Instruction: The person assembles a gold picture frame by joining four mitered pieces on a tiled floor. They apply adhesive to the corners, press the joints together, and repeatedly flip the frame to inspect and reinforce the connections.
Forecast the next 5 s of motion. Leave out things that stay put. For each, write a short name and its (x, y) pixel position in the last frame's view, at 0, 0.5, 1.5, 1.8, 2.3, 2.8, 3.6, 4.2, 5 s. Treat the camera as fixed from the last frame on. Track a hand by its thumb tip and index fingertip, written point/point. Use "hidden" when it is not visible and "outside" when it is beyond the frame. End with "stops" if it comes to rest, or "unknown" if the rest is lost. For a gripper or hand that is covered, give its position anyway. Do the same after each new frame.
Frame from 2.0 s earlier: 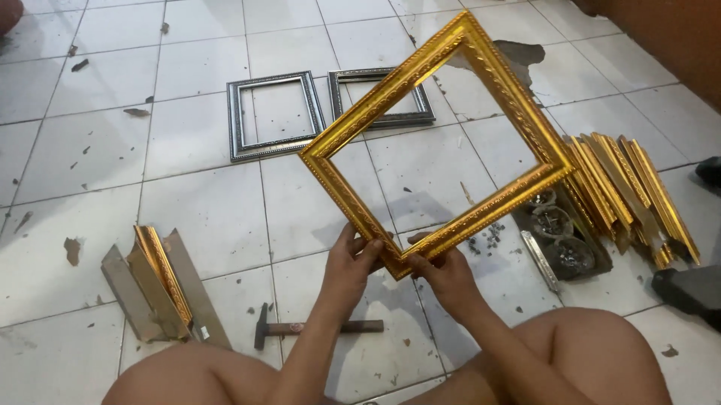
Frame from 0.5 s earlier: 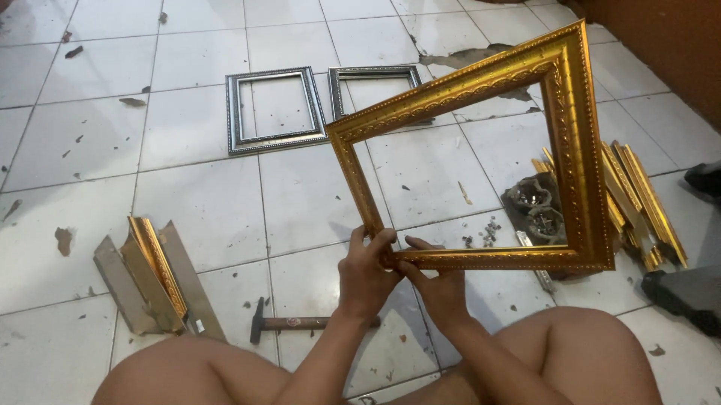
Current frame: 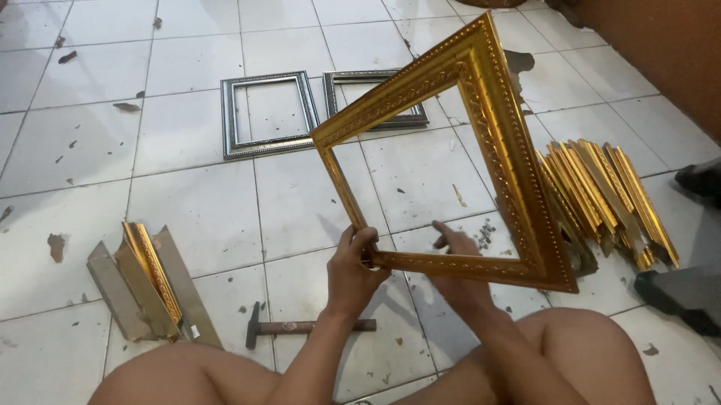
gold picture frame: (434, 174) (461, 241) (483, 270) (484, 273) (484, 274) (482, 273) (424, 245) (406, 195) (418, 170)
small white glue bottle: hidden (437, 260) (425, 272) (425, 270) (419, 267) (417, 267) (435, 248) hidden hidden
left hand: (384, 267)/(376, 240) (388, 276)/(391, 253) (387, 274)/(389, 259) (387, 276)/(392, 259) (386, 277)/(393, 259) (387, 275)/(391, 258) (391, 267)/(381, 249) (384, 261)/(369, 242) (387, 230)/(376, 231)
right hand: (422, 264)/(434, 224) (435, 267)/(433, 250) (425, 280)/(417, 271) (425, 276)/(418, 269) (420, 274)/(412, 265) (419, 273)/(411, 265) (431, 253)/(424, 240) (395, 285)/(411, 230) (431, 226)/(411, 229)

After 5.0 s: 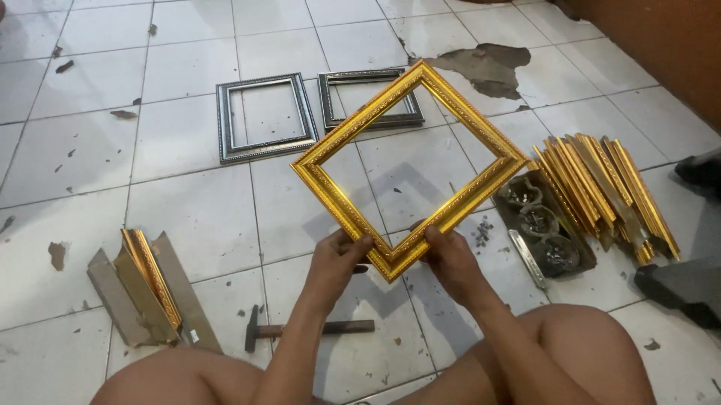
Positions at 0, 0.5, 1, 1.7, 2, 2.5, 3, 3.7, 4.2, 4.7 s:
gold picture frame: (410, 171) (396, 180) (393, 180) (388, 185) (387, 185) (398, 178) (405, 171) (406, 178) (427, 167) (341, 157)
left hand: (379, 233)/(370, 233) (381, 238)/(374, 238) (378, 239)/(372, 240) (378, 238)/(374, 241) (377, 238)/(374, 241) (369, 241)/(368, 241) (390, 245)/(368, 244) (378, 229)/(370, 235) (369, 237)/(359, 240) (382, 230)/(377, 223)
right hand: (424, 227)/(406, 230) (423, 227)/(405, 232) (421, 228)/(403, 232) (420, 226)/(401, 233) (419, 226)/(400, 235) (414, 226)/(404, 243) (406, 222)/(405, 251) (419, 223)/(411, 241) (430, 220)/(416, 230) (373, 244)/(372, 231)

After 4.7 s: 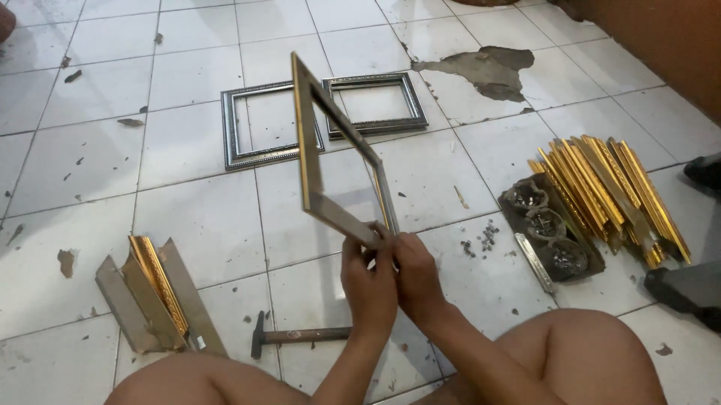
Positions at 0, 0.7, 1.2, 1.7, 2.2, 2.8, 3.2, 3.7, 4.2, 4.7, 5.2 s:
gold picture frame: (344, 163) (317, 191) (323, 190) (325, 188) (320, 190) (318, 195) (320, 196) (326, 193) (305, 179) (395, 189) (377, 204)
small white glue bottle: hidden (438, 247) (407, 259) (406, 260) (406, 266) (425, 245) (438, 260) hidden hidden hidden hidden
left hand: (385, 236)/(381, 229) (311, 236)/(319, 228) (320, 234)/(324, 228) (321, 234)/(325, 226) (318, 235)/(322, 227) (315, 234)/(320, 228) (314, 232)/(320, 227) (320, 233)/(327, 227) (336, 226)/(324, 214) (406, 271)/(386, 219) (312, 227)/(341, 237)
right hand: (377, 250)/(375, 237) (432, 249)/(435, 248) (399, 266)/(402, 261) (399, 265)/(401, 258) (402, 272)/(404, 267) (421, 243)/(419, 243) (436, 267)/(439, 245) (390, 264)/(383, 245) (410, 238)/(397, 272) (434, 229)/(410, 223) (442, 227)/(413, 225)

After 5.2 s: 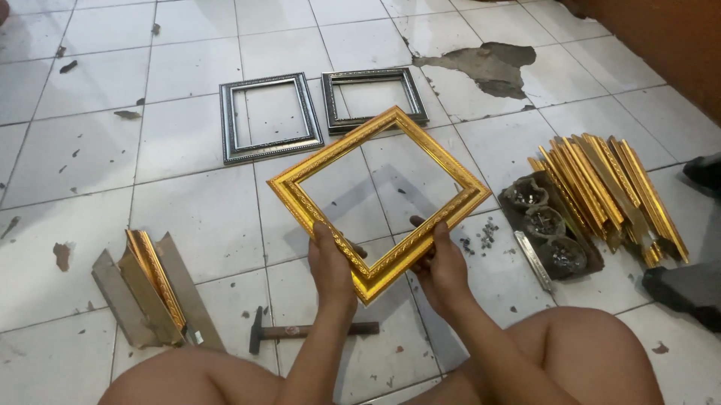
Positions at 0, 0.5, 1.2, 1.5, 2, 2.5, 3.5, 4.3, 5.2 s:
gold picture frame: (379, 200) (388, 195) (395, 198) (394, 199) (395, 187) (398, 191) (276, 181) (207, 230) (200, 210)
small white glue bottle: hidden hidden hidden hidden hidden hidden hidden (437, 245) (369, 293)
left hand: (313, 222)/(342, 233) (314, 217)/(343, 229) (329, 227)/(354, 237) (331, 231)/(355, 240) (329, 219)/(356, 226) (332, 224)/(360, 235) (322, 229)/(342, 238) (308, 215)/(327, 221) (317, 213)/(344, 231)
right hand: (444, 224)/(415, 222) (459, 214)/(431, 204) (427, 224)/(417, 237) (425, 225)/(418, 237) (445, 218)/(425, 218) (436, 219)/(419, 222) (434, 218)/(418, 196) (428, 249)/(428, 244) (362, 307)/(357, 300)

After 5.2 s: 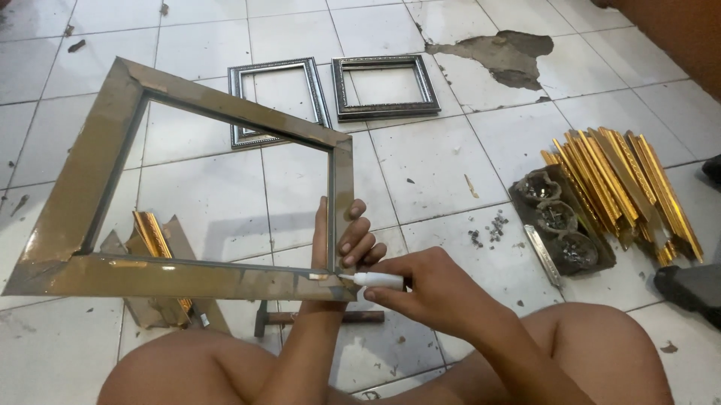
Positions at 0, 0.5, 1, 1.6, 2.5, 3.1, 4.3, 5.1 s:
gold picture frame: (208, 191) (212, 189) (206, 193) (253, 138) (389, 181) (387, 183) (385, 183) (392, 171)
small white glue bottle: (377, 280) (378, 282) (395, 261) hidden hidden hidden hidden hidden
left hand: (326, 198)/(353, 217) (329, 198)/(355, 219) (325, 196)/(351, 210) (297, 202)/(321, 212) (361, 213)/(346, 220) (357, 220)/(346, 225) (357, 219)/(343, 224) (349, 214)/(343, 223)
right hand: (369, 294)/(365, 286) (368, 296)/(398, 306) (385, 269)/(380, 257) (458, 254)/(466, 225) (433, 215)/(416, 234) (426, 215)/(415, 233) (424, 214)/(413, 230) (435, 212)/(408, 224)

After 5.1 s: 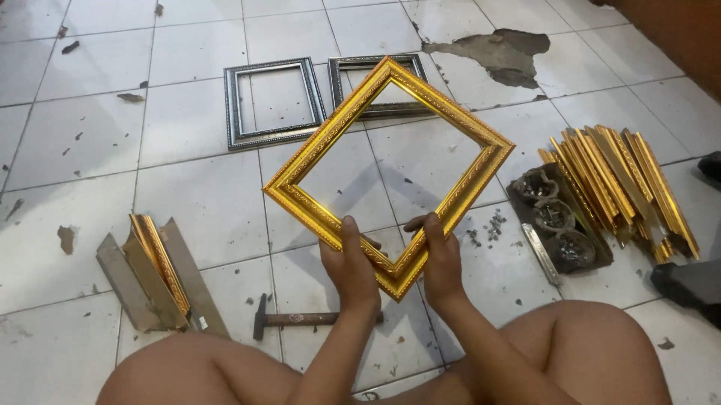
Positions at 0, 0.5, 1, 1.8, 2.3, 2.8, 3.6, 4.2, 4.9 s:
gold picture frame: (390, 172) (368, 184) (392, 187) (349, 192) (390, 159) (375, 142) (388, 148) (422, 165) (427, 232)
left hand: (348, 215)/(341, 224) (330, 213)/(328, 223) (329, 201)/(341, 212) (284, 217)/(292, 215) (405, 252)/(395, 210) (336, 203)/(351, 198) (390, 218)/(384, 215) (372, 219)/(335, 204) (368, 226)/(331, 195)
right hand: (433, 212)/(406, 224) (465, 203)/(426, 205) (474, 194)/(462, 190) (479, 197)/(433, 196) (434, 214)/(422, 199) (472, 192)/(431, 193) (432, 210)/(419, 205) (416, 253)/(411, 229) (434, 234)/(434, 233)

